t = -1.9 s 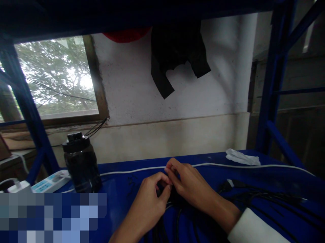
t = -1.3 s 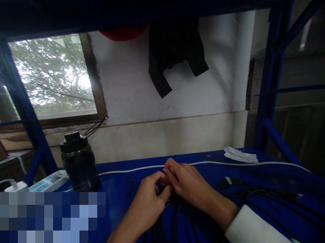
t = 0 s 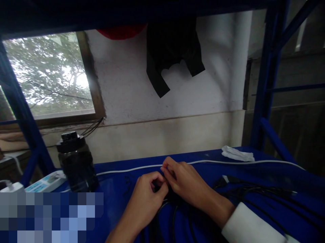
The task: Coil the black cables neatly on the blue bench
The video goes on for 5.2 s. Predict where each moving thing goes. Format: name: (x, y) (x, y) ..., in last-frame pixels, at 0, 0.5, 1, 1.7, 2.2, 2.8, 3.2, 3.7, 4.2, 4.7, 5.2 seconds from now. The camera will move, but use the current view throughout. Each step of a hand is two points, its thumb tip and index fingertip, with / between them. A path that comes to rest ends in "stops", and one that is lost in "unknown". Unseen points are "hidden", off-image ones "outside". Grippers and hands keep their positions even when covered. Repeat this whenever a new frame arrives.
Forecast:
left hand: (168, 182)/(171, 190) (167, 183)/(171, 188) (167, 183)/(171, 187) (170, 188)/(173, 188) (169, 191)/(172, 189) (167, 182)/(173, 187) (167, 182)/(171, 186) (167, 185)/(170, 185) (166, 183)/(172, 184) (166, 179)/(170, 181) (165, 177)/(168, 181)
right hand: (164, 169)/(165, 172) (164, 170)/(164, 173) (164, 169)/(164, 172) (164, 169)/(164, 173) (164, 169)/(164, 174) (164, 169)/(164, 173) (164, 168)/(164, 171) (163, 165)/(162, 169) (164, 165)/(163, 168) (164, 165)/(163, 168) (166, 176)/(160, 177)

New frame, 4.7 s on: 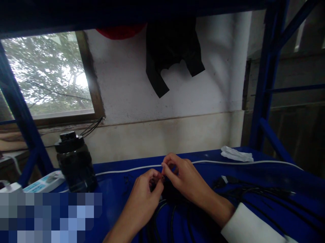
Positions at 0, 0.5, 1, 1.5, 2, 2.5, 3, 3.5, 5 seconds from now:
right hand: (163, 166)/(162, 169) (165, 176)/(159, 177) (165, 182)/(161, 180) (164, 182)/(162, 181) (163, 182)/(161, 182) (164, 184)/(162, 182) (164, 182)/(163, 182) (164, 181)/(162, 182) (161, 175)/(161, 179)

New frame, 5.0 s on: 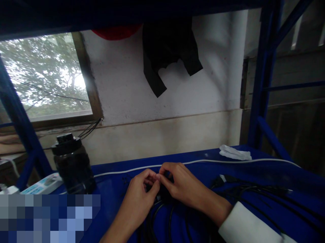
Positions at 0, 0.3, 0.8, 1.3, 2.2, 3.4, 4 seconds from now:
small black twist tie: (158, 175) (158, 174) (156, 167) (156, 166) (157, 166) (139, 175) hidden
left hand: (161, 179)/(163, 182) (161, 178)/(162, 180) (155, 167)/(156, 171) (158, 169)/(159, 168) (159, 169)/(160, 165) (143, 179)/(142, 170) (142, 177)/(145, 180)
right hand: (159, 176)/(160, 180) (160, 172)/(159, 177) (160, 166)/(158, 169) (159, 167)/(156, 170) (157, 170)/(160, 169) (157, 175)/(158, 176) (157, 176)/(157, 177)

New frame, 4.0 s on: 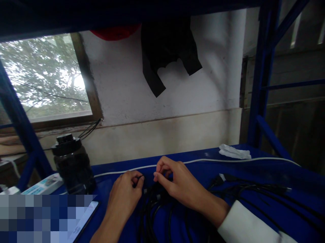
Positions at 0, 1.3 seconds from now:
left hand: (142, 177)/(144, 180) (147, 166)/(145, 182)

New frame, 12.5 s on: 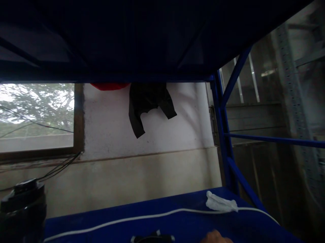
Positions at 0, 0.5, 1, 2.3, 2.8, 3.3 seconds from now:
black cable with silver plugs: hidden hidden (159, 219) outside outside outside

